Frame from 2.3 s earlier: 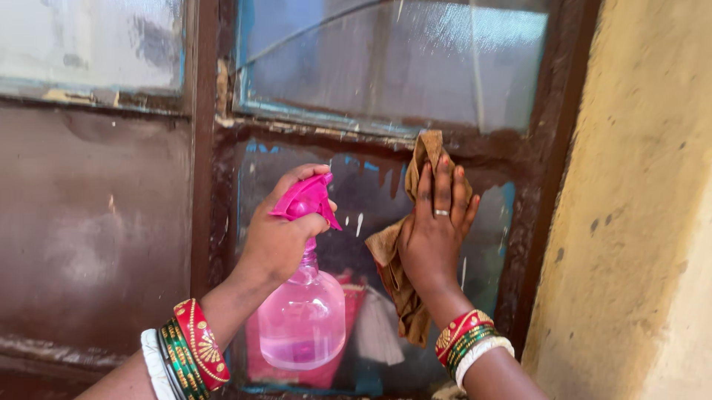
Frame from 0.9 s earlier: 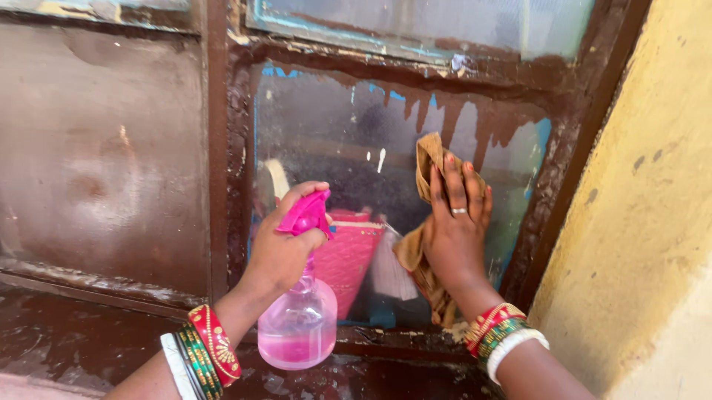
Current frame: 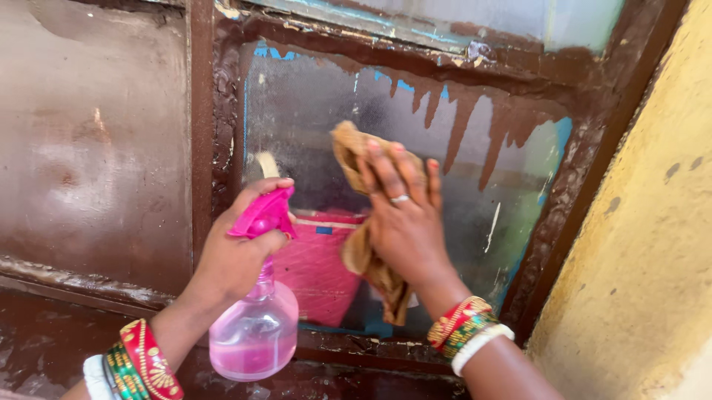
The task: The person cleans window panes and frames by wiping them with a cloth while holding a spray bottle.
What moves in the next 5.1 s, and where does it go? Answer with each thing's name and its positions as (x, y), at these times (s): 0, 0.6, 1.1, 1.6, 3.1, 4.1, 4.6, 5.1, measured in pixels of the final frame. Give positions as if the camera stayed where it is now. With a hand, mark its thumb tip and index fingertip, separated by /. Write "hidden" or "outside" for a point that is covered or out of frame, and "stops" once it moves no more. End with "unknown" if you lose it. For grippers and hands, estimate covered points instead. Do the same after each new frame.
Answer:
pink spray bottle: (256, 306) (275, 351) (257, 317) (272, 324) (39, 241) outside outside outside
tan cleaning cloth: (373, 222) (447, 273) (368, 225) (357, 266) (175, 133) (123, 75) outside outside
left hand: (283, 241)/(285, 186) (310, 276)/(320, 224) (287, 255)/(292, 204) (298, 261)/(295, 212) (92, 158)/(86, 98) (17, 45)/outside outside outside
right hand: (380, 205)/(363, 155) (451, 250)/(462, 207) (351, 196)/(376, 157) (363, 258)/(345, 212) (184, 109)/(157, 37) (127, 41)/outside outside outside

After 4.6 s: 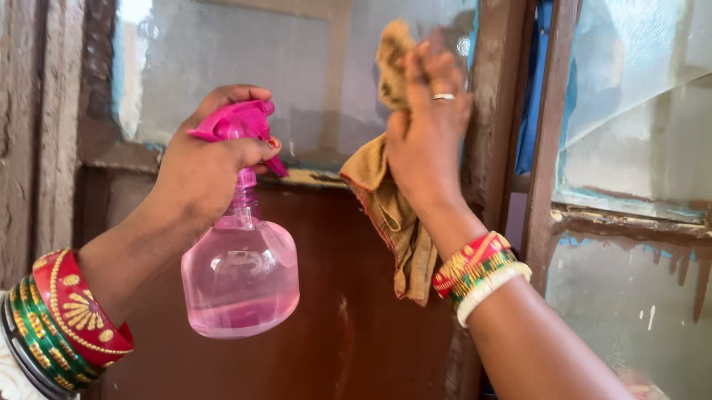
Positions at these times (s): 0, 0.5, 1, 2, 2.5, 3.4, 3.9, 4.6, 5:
pink spray bottle: (240, 244) (197, 191) (204, 194) (192, 188) (188, 197) (173, 181) (180, 185) stops
tan cleaning cloth: (395, 172) (379, 148) (358, 134) (353, 160) (379, 173) (386, 156) (282, 156) (309, 156) (348, 165)
left hand: (269, 149)/(264, 99) (233, 100)/(244, 63) (229, 103)/(241, 65) (210, 100)/(228, 61) (214, 108)/(232, 70) (199, 93)/(224, 59) (200, 96)/(219, 57) (199, 98)/(218, 61) (196, 100)/(218, 69)
right hand: (403, 111)/(408, 50) (384, 97)/(384, 39) (362, 95)/(366, 31) (351, 122)/(354, 61) (373, 118)/(390, 64) (378, 104)/(394, 49) (271, 120)/(251, 62) (303, 105)/(310, 45) (343, 120)/(339, 62)

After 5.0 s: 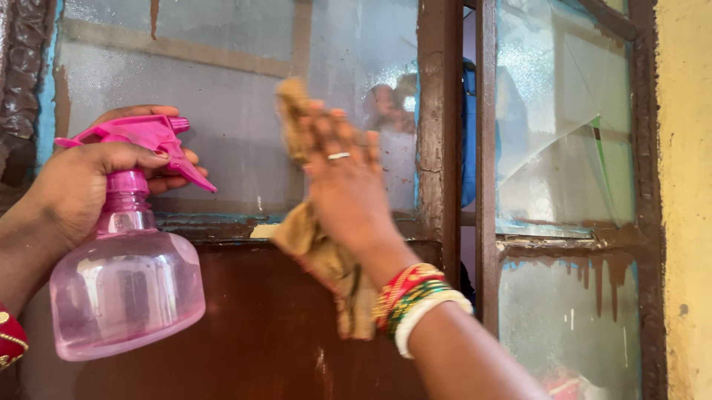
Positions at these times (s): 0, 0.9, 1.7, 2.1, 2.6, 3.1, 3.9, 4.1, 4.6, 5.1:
pink spray bottle: (127, 253) (148, 266) (168, 383) outside outside outside outside outside outside outside
tan cleaning cloth: (319, 211) (291, 262) (371, 372) (360, 387) outside outside outside outside outside outside
left hand: (151, 155)/(173, 119) (160, 173)/(165, 122) (203, 257)/(209, 193) (265, 371)/(264, 309) outside/(227, 375) outside outside outside outside outside
right hand: (311, 167)/(306, 114) (287, 226)/(285, 173) (367, 356)/(390, 313) (360, 353)/(375, 307) outside/(375, 358) outside outside/(265, 369) outside outside outside

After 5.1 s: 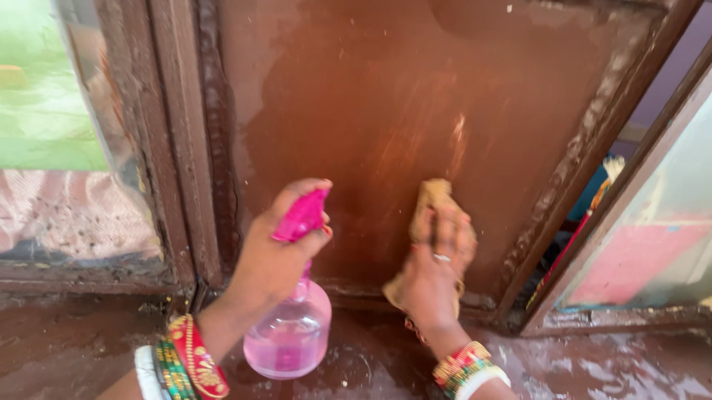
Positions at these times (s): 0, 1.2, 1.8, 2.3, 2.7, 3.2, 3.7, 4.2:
pink spray bottle: (288, 302) (320, 206) outside outside outside outside outside outside
tan cleaning cloth: (429, 253) (475, 185) outside outside outside outside outside outside
left hand: (328, 233)/(327, 189) (367, 120)/(370, 58) outside outside outside outside outside outside
right hand: (414, 256)/(429, 213) (485, 186)/(483, 121) outside outside outside outside outside outside

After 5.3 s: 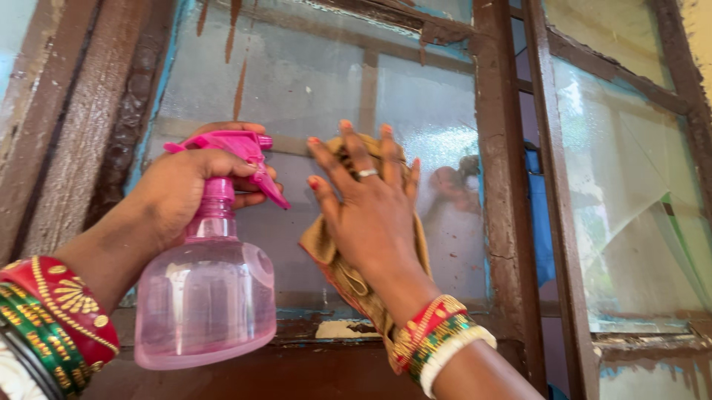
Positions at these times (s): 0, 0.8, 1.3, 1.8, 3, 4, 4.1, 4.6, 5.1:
tan cleaning cloth: (358, 239) (420, 273) (349, 258) (427, 276) (378, 267) (389, 277) (406, 281) (371, 257) (375, 261)
left hand: (243, 164)/(256, 133) (246, 165)/(260, 130) (249, 166)/(263, 133) (238, 164)/(253, 132) (243, 170)/(257, 138) (258, 168)/(271, 132) (257, 168)/(271, 130) (269, 167)/(273, 131) (285, 197)/(282, 125)
right hand: (314, 185)/(312, 144) (404, 201)/(402, 165) (315, 213)/(299, 175) (405, 217)/(394, 179) (342, 219)/(334, 179) (362, 233)/(344, 193) (387, 221)/(377, 183) (356, 203)/(352, 156) (354, 201)/(351, 158)

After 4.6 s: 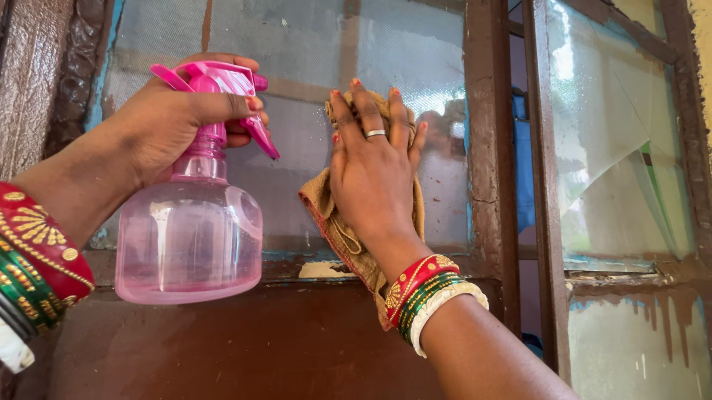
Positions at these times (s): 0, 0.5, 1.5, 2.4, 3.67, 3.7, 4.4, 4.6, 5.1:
pink spray bottle: (195, 200) (203, 209) (196, 208) (190, 207) (183, 204) (181, 206) (193, 205) stops
tan cleaning cloth: (358, 202) (362, 206) (329, 163) (306, 164) (317, 196) (322, 200) (424, 236) (381, 204) (335, 197)
left hand: (247, 104)/(251, 67) (266, 134)/(260, 58) (245, 118)/(240, 73) (241, 117)/(237, 72) (237, 117)/(231, 67) stops
right hand: (342, 147)/(336, 96) (340, 144)/(335, 98) (306, 125)/(290, 83) (272, 124)/(259, 65) (288, 151)/(269, 101) (290, 152)/(269, 102) (413, 166)/(411, 123) (362, 133)/(362, 88) (305, 140)/(284, 94)

